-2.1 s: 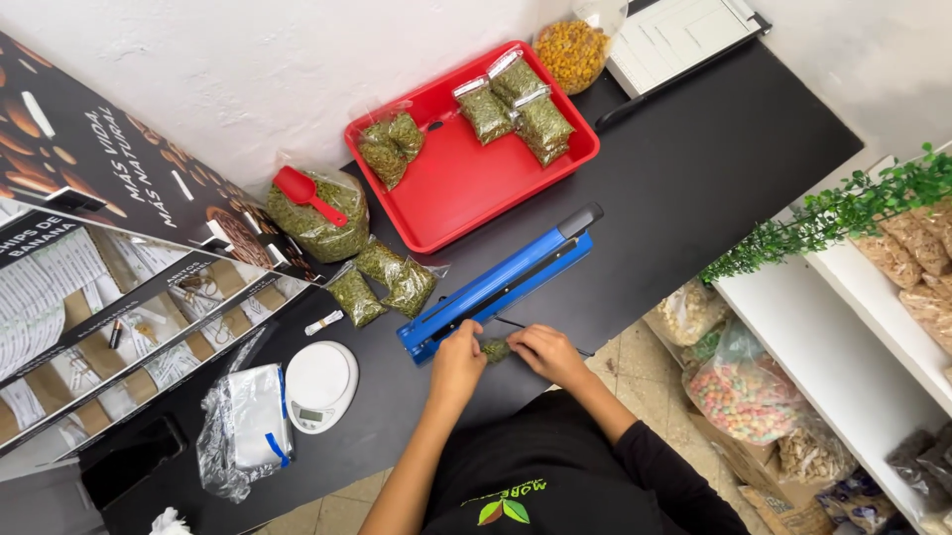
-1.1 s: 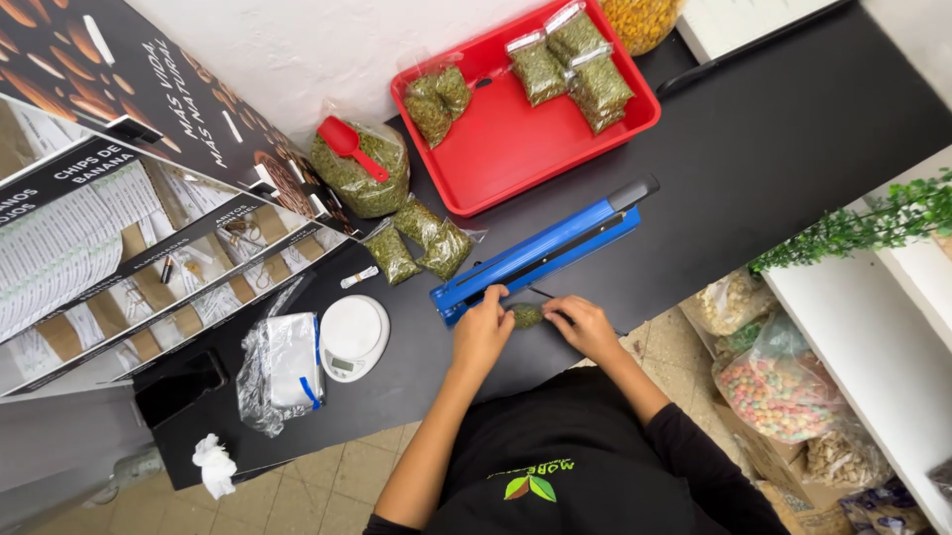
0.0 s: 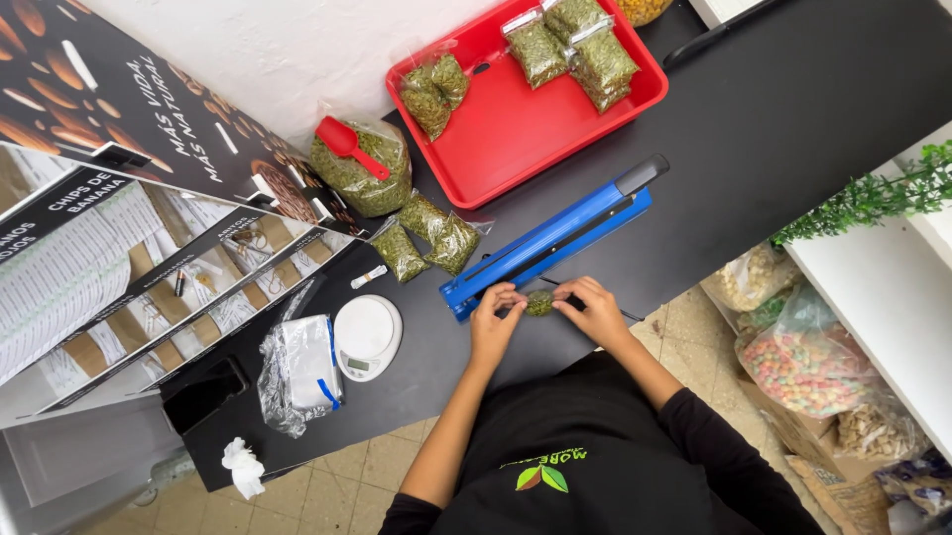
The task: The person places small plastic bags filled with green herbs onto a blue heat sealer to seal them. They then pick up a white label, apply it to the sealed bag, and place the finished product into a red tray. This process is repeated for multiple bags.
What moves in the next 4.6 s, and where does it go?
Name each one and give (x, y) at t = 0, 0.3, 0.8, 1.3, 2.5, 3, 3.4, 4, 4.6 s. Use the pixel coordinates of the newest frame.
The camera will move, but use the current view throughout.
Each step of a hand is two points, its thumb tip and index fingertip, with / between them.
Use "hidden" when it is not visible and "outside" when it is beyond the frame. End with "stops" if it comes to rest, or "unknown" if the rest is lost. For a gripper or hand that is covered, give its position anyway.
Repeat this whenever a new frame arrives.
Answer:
small plastic bag of green herbs: (538, 302) (546, 297) (550, 298) (550, 300) (551, 304) (553, 305) (563, 300) (607, 288) (605, 250)
left hand: (524, 302)/(514, 286) (508, 302)/(505, 292) (536, 303)/(530, 290) (529, 311)/(526, 294) (536, 306)/(526, 293) (531, 306)/(522, 291) (559, 304)/(550, 278) (589, 277)/(584, 266) (579, 241)/(565, 236)
right hand: (552, 301)/(553, 295) (561, 295)/(563, 290) (563, 299)/(566, 287) (567, 304)/(572, 289) (568, 297)/(572, 291) (570, 299)/(576, 292) (573, 295)/(577, 286) (623, 286)/(619, 253) (601, 258)/(603, 228)

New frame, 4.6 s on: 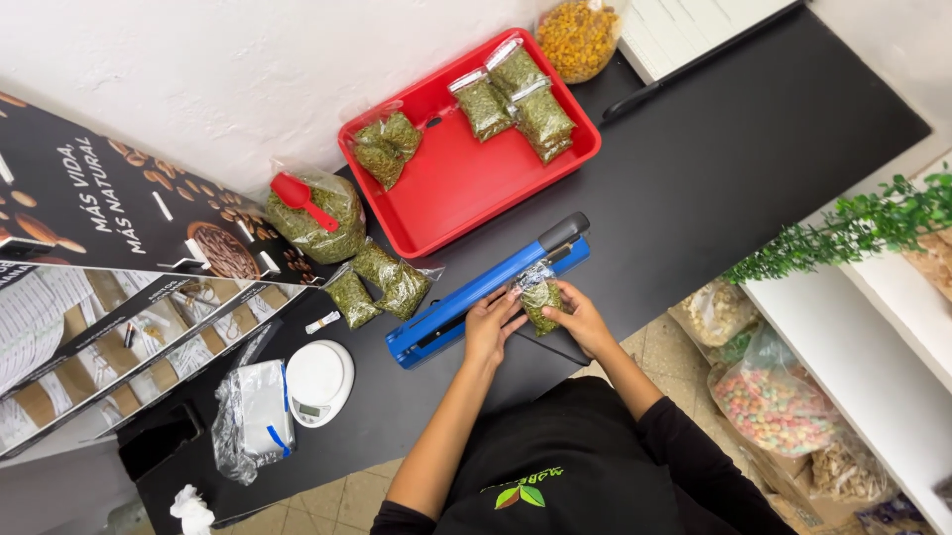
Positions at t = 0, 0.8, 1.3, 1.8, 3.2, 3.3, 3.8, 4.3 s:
left hand: (514, 293)/(505, 286) (519, 321)/(509, 311) (544, 327)/(523, 311) (541, 335)/(522, 316) (550, 294)/(545, 260) (551, 291)/(546, 256) (563, 309)/(560, 268) (564, 338)/(565, 297)
right hand: (537, 309)/(541, 278) (530, 308)/(535, 283) (537, 318)/(546, 286) (547, 320)/(541, 297) (565, 300)/(549, 288) (569, 299)/(550, 286) (569, 299)/(553, 287) (568, 301)/(557, 288)

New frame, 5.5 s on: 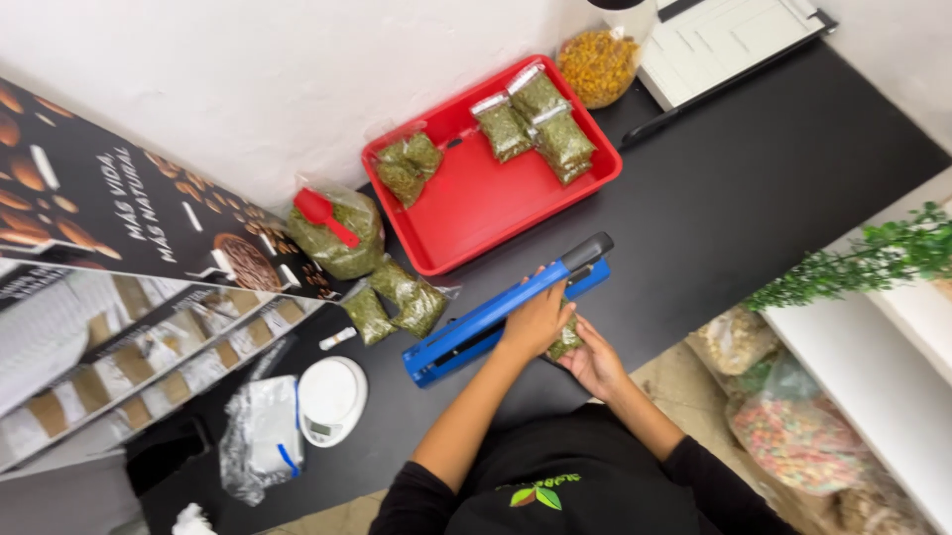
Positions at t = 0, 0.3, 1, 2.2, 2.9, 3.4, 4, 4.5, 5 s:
small plastic bag of green herbs: (564, 337) (561, 320) (553, 324) (552, 320) (553, 320) (555, 322) hidden hidden (562, 324)
left hand: (574, 306)/(565, 271) (561, 337)/(559, 307) (557, 313)/(556, 314) (534, 292)/(556, 301) (550, 302)/(554, 305) (551, 311)/(552, 313) (536, 303)/(556, 308) (540, 315)/(555, 318) (542, 321)/(552, 324)
right hand: (577, 321)/(566, 309) (577, 323)/(566, 310) (573, 328)/(563, 314) (524, 276)/(523, 267) (514, 281)/(517, 276) (540, 270)/(533, 264) (502, 331)/(514, 304) (503, 336)/(516, 309) (609, 233)/(603, 220)

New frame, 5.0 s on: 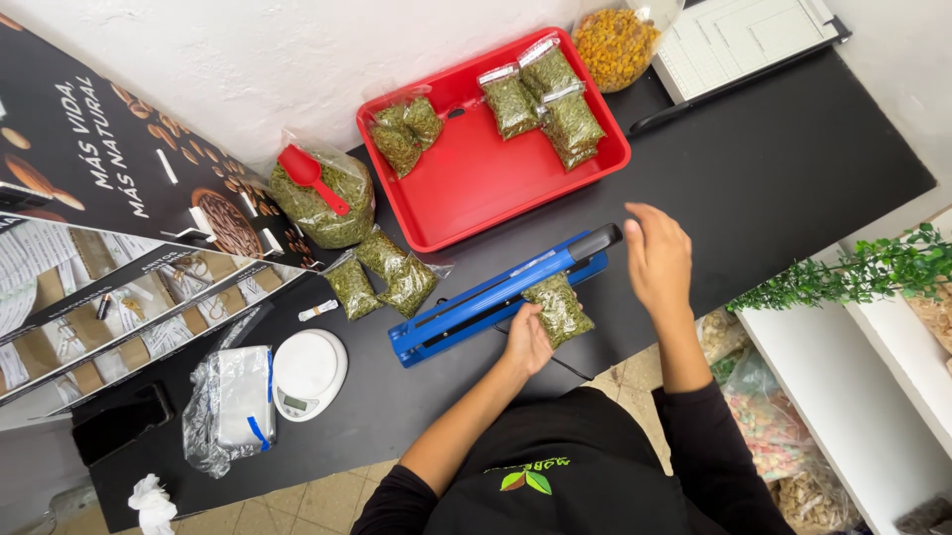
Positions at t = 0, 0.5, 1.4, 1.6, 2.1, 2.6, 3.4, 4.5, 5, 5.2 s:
small plastic bag of green herbs: (558, 309) (558, 303) (558, 292) (557, 289) (557, 287) (556, 287) (555, 290) (554, 301) stops
left hand: (539, 305)/(546, 308) (546, 297)/(557, 290) (559, 292)/(545, 282) (558, 287)/(545, 278) (559, 283)/(546, 273) (557, 283)/(543, 277) (556, 286)/(548, 279) (547, 301)/(550, 297) (547, 304)/(554, 302) (555, 301)/(559, 299)
right hand: (633, 222)/(625, 207) (584, 205)/(584, 200) (589, 210)/(563, 214) (589, 211)/(564, 214) (589, 211)/(563, 214) (588, 210)/(563, 214) (587, 208)/(566, 210) (563, 261)/(569, 262) stops

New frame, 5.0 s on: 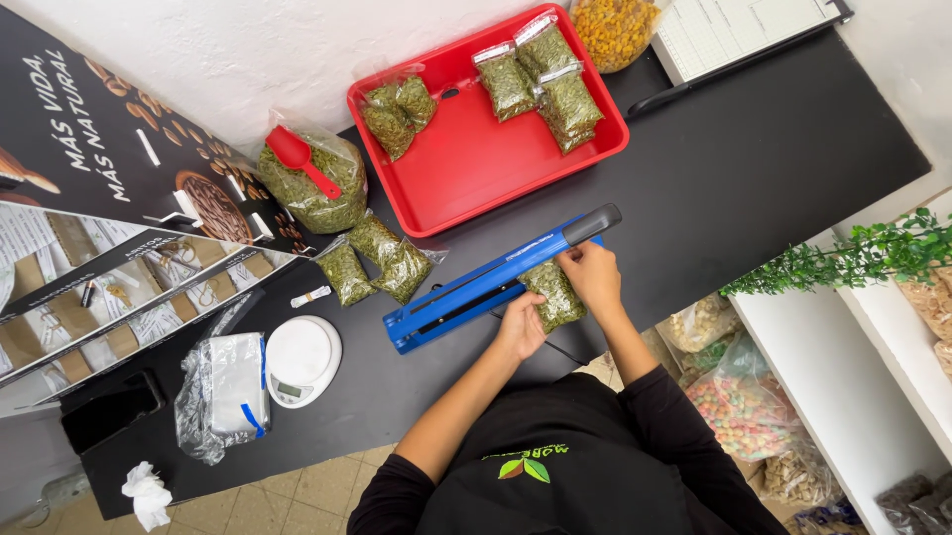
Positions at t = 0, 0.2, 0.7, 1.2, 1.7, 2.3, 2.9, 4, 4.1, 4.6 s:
small plastic bag of green herbs: (553, 294) (555, 294) (529, 318) (458, 342) (442, 346) (444, 345) (441, 347) (433, 356) stops
bundle of white labels: (309, 296) (309, 296) (309, 296) (309, 296) (309, 296) (309, 296) (309, 296) (309, 296) (307, 286) (427, 333)
left hand: (542, 296)/(549, 293) (551, 293)/(555, 290) (538, 322)/(538, 305) (448, 343)/(451, 334) (429, 344)/(427, 333) (428, 343)/(421, 332) (433, 343)/(425, 333) (302, 304)/(301, 275) (302, 297)/(282, 278) (410, 343)/(396, 307)
right hand: (559, 256)/(563, 261) (566, 253)/(567, 256) (536, 300)/(538, 294) (470, 335)/(467, 331) (461, 331)/(457, 329) (466, 324)/(460, 322) (462, 330)/(456, 321) (508, 329)/(505, 316) (517, 333)/(515, 323) (433, 347)/(428, 340)

